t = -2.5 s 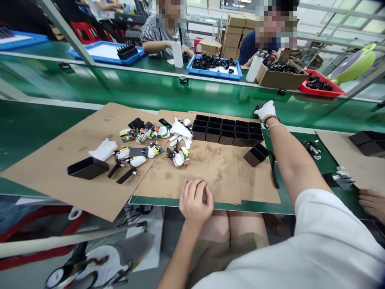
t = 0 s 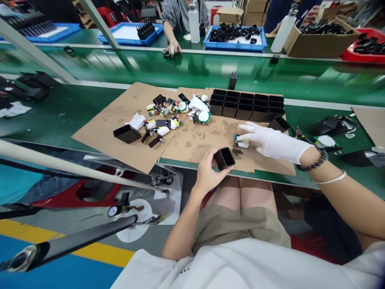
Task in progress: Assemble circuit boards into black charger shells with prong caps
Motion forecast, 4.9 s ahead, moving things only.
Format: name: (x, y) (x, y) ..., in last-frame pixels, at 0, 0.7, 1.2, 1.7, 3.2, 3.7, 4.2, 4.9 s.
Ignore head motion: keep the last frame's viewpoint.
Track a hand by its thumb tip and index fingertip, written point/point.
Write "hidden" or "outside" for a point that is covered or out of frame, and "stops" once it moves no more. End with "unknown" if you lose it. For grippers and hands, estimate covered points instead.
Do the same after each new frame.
black charger shell: (224, 158) (224, 158) (239, 172) (244, 188) (251, 192) (252, 193) (250, 192) (247, 182)
green circuit board with prong cap: (241, 144) (241, 135) (276, 166) (273, 193) (274, 195) (271, 198) (267, 196) (262, 185)
left hand: (231, 166)/(221, 150) (230, 166)/(219, 150) (254, 190)/(237, 159) (260, 204)/(255, 168) (267, 206)/(264, 173) (262, 205)/(262, 174) (260, 203)/(260, 174) (264, 202)/(256, 168)
right hand: (257, 145)/(239, 141) (237, 140)/(235, 137) (288, 168)/(285, 150) (268, 204)/(299, 206) (271, 207)/(288, 205) (270, 216)/(265, 206) (268, 214)/(264, 203) (263, 194)/(260, 190)

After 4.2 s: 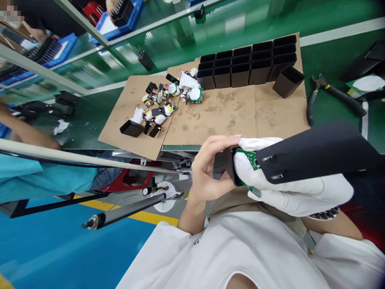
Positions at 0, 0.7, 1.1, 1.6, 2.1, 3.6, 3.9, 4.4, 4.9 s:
black charger shell: (231, 165) (236, 156) (236, 159) (244, 160) (245, 174) (235, 133) (245, 125) (243, 125) (241, 130)
green circuit board with prong cap: (248, 169) (251, 157) (255, 160) (249, 160) (241, 164) (243, 131) hidden hidden hidden
left hand: (244, 176)/(239, 145) (256, 175)/(245, 140) (257, 179)/(245, 141) (254, 182)/(244, 145) (232, 192)/(252, 164) (247, 144)/(238, 124) (253, 132)/(243, 117) (228, 139)/(224, 126) (229, 134)/(228, 119)
right hand: (248, 187)/(243, 176) (254, 166)/(247, 163) (254, 174)/(248, 169) (278, 144)/(275, 122) (247, 152)/(252, 153) (251, 131)/(249, 122) (250, 120)/(251, 113) (242, 131)/(239, 119) (241, 136)/(239, 125)

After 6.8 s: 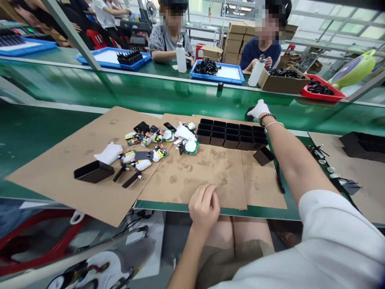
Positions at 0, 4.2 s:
black charger shell: (251, 114) (132, 104)
black charger shell: (263, 156) (222, 186)
left hand: (210, 191)/(218, 186) (230, 205)/(221, 177)
right hand: (245, 98)/(250, 102) (204, 150)/(199, 139)

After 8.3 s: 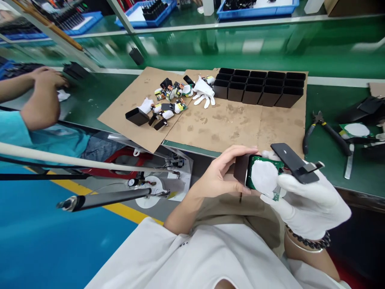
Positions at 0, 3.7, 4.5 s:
green circuit board with prong cap: (265, 177) (256, 170) (248, 166)
left hand: (254, 193)/(255, 150) (251, 180)/(254, 146) (243, 183)/(256, 166)
right hand: (260, 188)/(274, 181) (250, 174)/(250, 177) (261, 163)/(260, 149)

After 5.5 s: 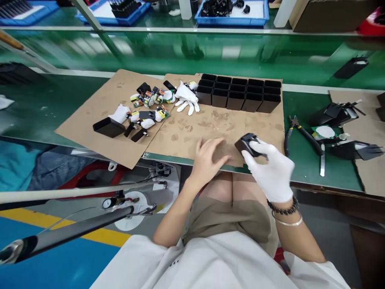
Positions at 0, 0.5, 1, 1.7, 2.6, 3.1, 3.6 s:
black charger shell: (247, 145) (245, 145) (253, 135) (247, 134) (232, 148) (228, 152) (235, 145)
left hand: (228, 155)/(225, 140) (214, 149)/(211, 142) (212, 148)/(212, 143) (212, 147)/(213, 143) (209, 136)/(220, 135) (225, 163)/(232, 140) (227, 161)/(223, 132)
right hand: (246, 151)/(248, 143) (245, 150)/(243, 143) (267, 133)/(252, 131) (251, 136)/(243, 130) (226, 153)/(243, 147) (227, 159)/(227, 147) (231, 148)/(229, 140)

